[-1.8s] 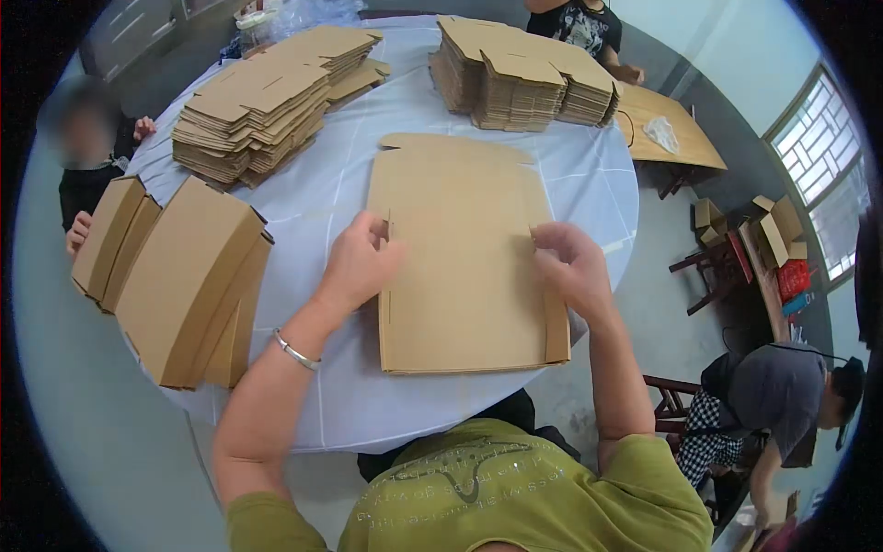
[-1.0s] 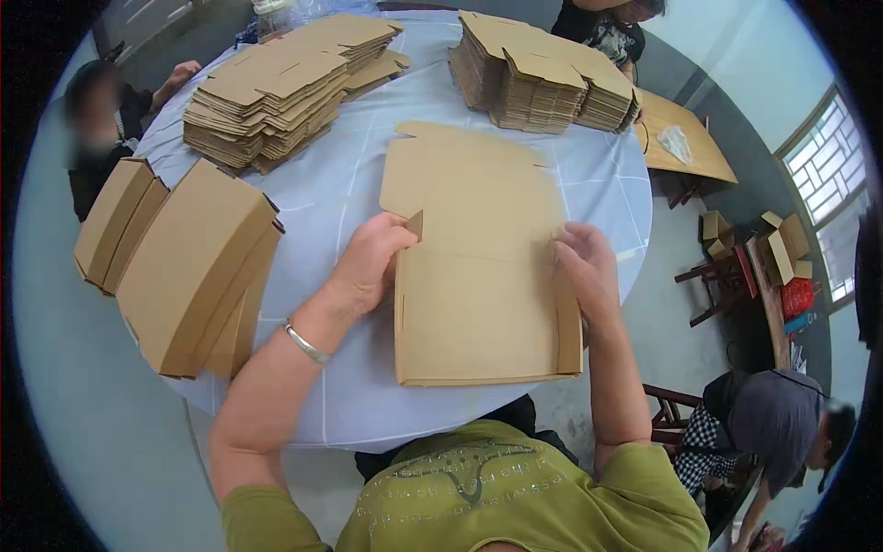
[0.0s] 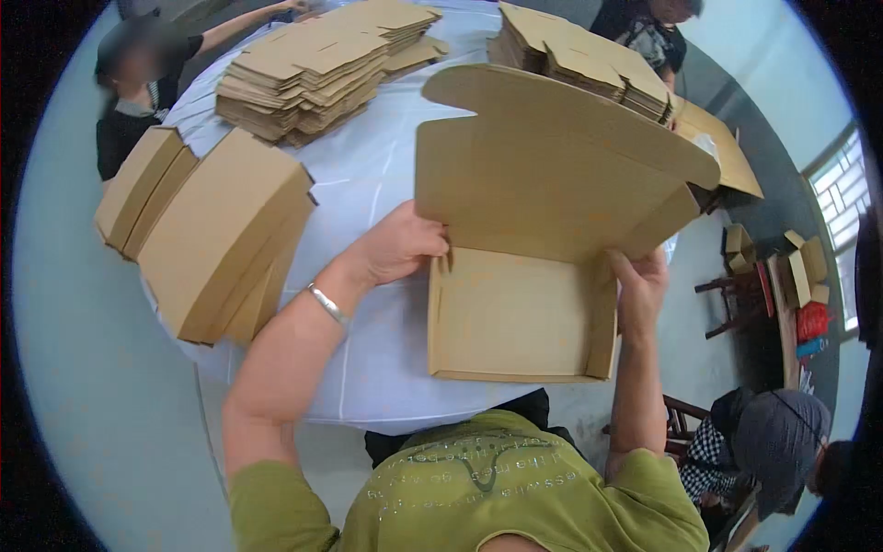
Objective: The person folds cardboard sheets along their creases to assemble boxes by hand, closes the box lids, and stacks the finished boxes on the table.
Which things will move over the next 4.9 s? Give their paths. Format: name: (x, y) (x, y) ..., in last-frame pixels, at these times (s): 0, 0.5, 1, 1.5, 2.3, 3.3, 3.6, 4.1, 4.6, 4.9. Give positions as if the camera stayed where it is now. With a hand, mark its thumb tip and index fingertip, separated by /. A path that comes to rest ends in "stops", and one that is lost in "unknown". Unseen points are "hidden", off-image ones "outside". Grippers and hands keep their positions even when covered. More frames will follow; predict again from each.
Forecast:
brown cardboard mailer box: (531, 255) (523, 278) (525, 321) (515, 304) (525, 280) (528, 323) (525, 328) (525, 326) (513, 309) (510, 326)
left hand: (446, 251)/(470, 217) (437, 260)/(462, 234) (436, 285)/(465, 253) (454, 251)/(464, 215) (454, 291)/(460, 201) (450, 328)/(469, 247) (438, 305)/(454, 261) (415, 315)/(461, 242) (407, 310)/(455, 237) (399, 344)/(459, 248)
right hand: (615, 254)/(631, 231) (597, 331)/(620, 264) (607, 316)/(606, 276) (603, 301)/(616, 257) (589, 314)/(609, 264) (580, 374)/(628, 270) (578, 426)/(654, 300) (580, 392)/(623, 290) (566, 388)/(599, 271) (583, 342)/(596, 291)

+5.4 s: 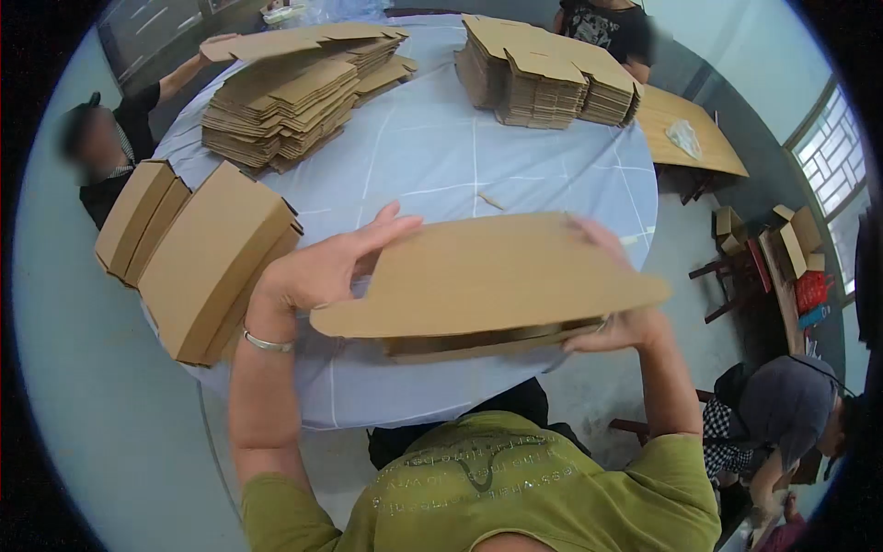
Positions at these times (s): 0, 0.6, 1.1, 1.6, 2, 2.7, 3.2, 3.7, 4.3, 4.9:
brown cardboard mailer box: (490, 283) (458, 169) (449, 152) (473, 164) (468, 185) (470, 188) (484, 196) (483, 198) (462, 199) (452, 203)
left hand: (383, 333)/(416, 218) (406, 253)/(375, 176) (398, 226)/(349, 154) (405, 243)/(373, 176) (407, 230)/(388, 172) (405, 232)/(382, 173) (407, 245)/(388, 190) (379, 215)/(369, 177) (324, 177)/(334, 161) (336, 180)/(338, 204)
right hand: (563, 344)/(585, 228) (545, 196)/(541, 127) (531, 196)/(548, 117) (549, 204)/(570, 150) (537, 197)/(558, 145) (599, 159)/(582, 139) (597, 177)/(584, 149) (586, 179)/(583, 157) (588, 180)/(574, 161) (584, 184)/(573, 163)

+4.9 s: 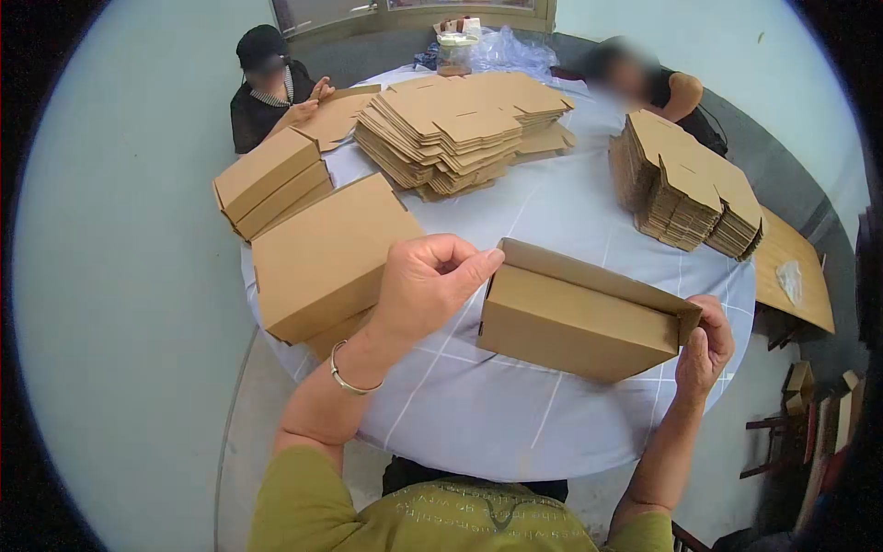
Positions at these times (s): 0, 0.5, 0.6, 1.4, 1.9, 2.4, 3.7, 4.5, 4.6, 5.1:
brown cardboard mailer box: (582, 315) (585, 316) (585, 317) (580, 324) (580, 326) (579, 319) (575, 318) (574, 339) (572, 335) (342, 221)
left hand: (493, 256)/(485, 277) (500, 258)/(489, 272) (501, 262)/(488, 272) (500, 277)/(519, 256) (492, 293)/(506, 280) (497, 301)/(516, 263) (514, 277)/(514, 235) (523, 282)/(532, 264) (520, 275)/(530, 256) (244, 202)/(233, 186)
right hand: (692, 332)/(691, 308) (691, 334)/(690, 310) (692, 335)/(691, 311) (682, 348)/(686, 319) (678, 354)/(683, 325) (650, 363)/(677, 321) (640, 328)/(669, 278) (652, 332)/(650, 302) (656, 323)/(652, 297) (669, 328)/(657, 297)

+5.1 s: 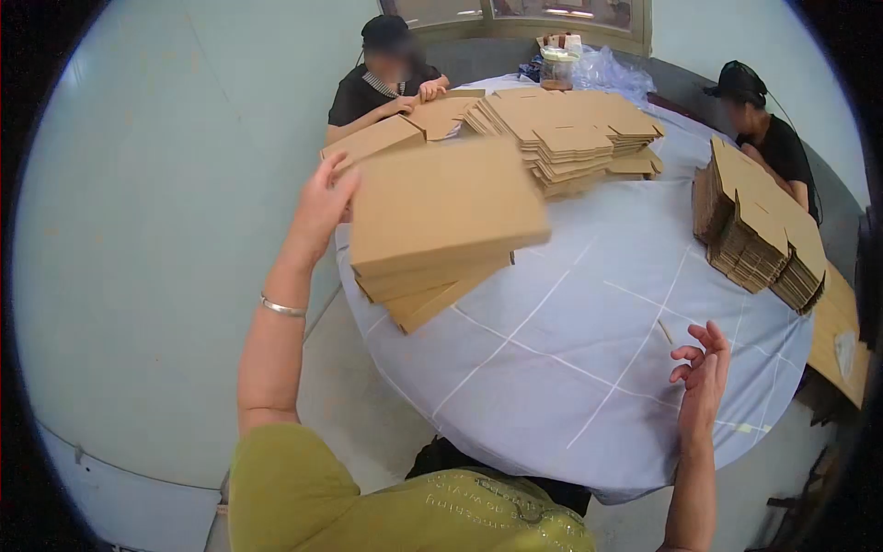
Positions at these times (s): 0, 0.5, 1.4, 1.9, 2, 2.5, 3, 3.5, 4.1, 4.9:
brown cardboard mailer box: (444, 201) (441, 211) (434, 218) (413, 195) stops
stack of folded cardboard boxes: (430, 287) (430, 287) (425, 285) (421, 259) stops
left hand: (361, 167)/(349, 154) (359, 206)/(337, 177) (422, 324)/(369, 267) (395, 295)/(350, 251) (403, 308)/(357, 259) (549, 328)/(550, 312) (538, 324)/(541, 305) stops
right hand: (717, 352)/(713, 322) (578, 408)/(601, 318) (491, 280)/(502, 224) (486, 241)/(485, 222) (509, 233)/(504, 207) (544, 141)/(560, 129) (550, 139)/(551, 139) (549, 140)/(550, 134) (547, 147)/(566, 118) (545, 153)/(555, 121)

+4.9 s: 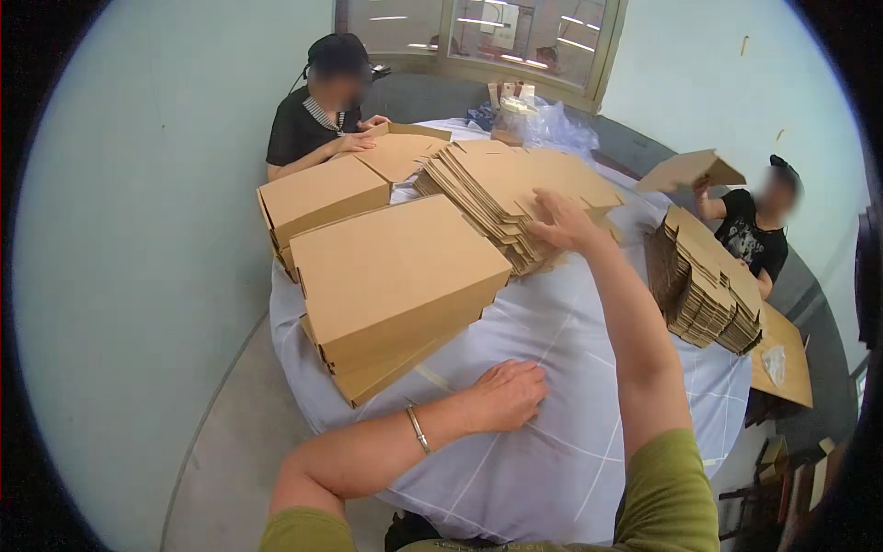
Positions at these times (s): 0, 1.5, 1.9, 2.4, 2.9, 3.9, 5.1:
flat die-cut cardboard sheet: (535, 177) (581, 312) (599, 276) (619, 376) (598, 387) stops
left hand: (531, 414)/(532, 398) (561, 358)/(571, 359) (569, 388)/(559, 400) (578, 460)/(597, 452) (563, 464)/(571, 460) (512, 444)/(522, 444) (516, 429)/(530, 352)
right hand: (531, 227)/(540, 191) (600, 442)/(602, 407) (593, 458)/(617, 403) (606, 489)/(602, 462) (660, 492)/(670, 475) (598, 479)/(599, 471) (600, 482)/(602, 473)

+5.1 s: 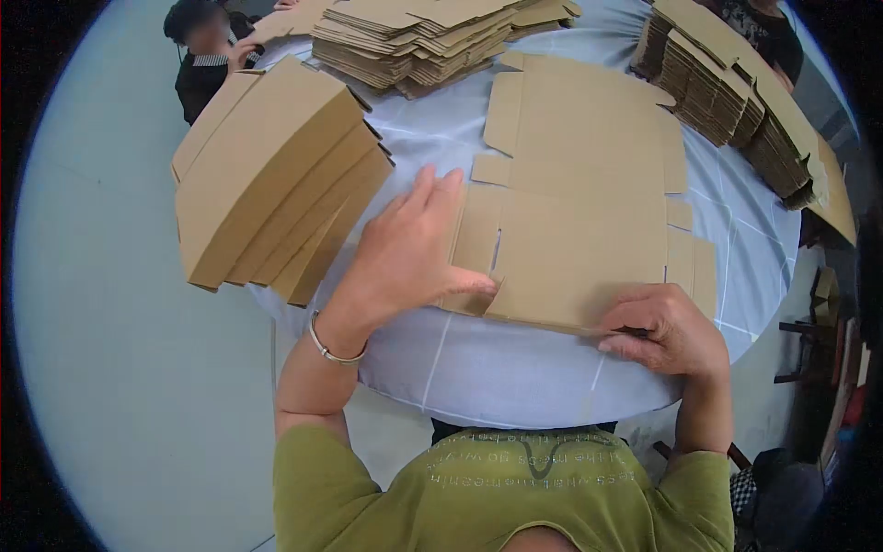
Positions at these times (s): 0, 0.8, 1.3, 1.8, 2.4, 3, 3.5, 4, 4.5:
flat die-cut cardboard sheet: (582, 200) (592, 211) (595, 210) (591, 216) (592, 213) (598, 224) (603, 216) (607, 217) (597, 215)
left hand: (472, 281)/(452, 173) (505, 233)/(491, 254) (517, 295)/(491, 252) (498, 240)/(486, 259) (492, 248)/(496, 227) (483, 246)/(482, 220) (554, 302)/(541, 295) (552, 343)/(546, 340) (597, 347)/(660, 325)
right hand: (609, 347)/(610, 332) (612, 350)/(613, 336) (605, 352)/(580, 328) (563, 349)/(506, 314) (565, 348)/(565, 342) (684, 370)/(680, 328) (677, 355)/(678, 340) (669, 351)/(674, 336) (650, 366)/(659, 335)

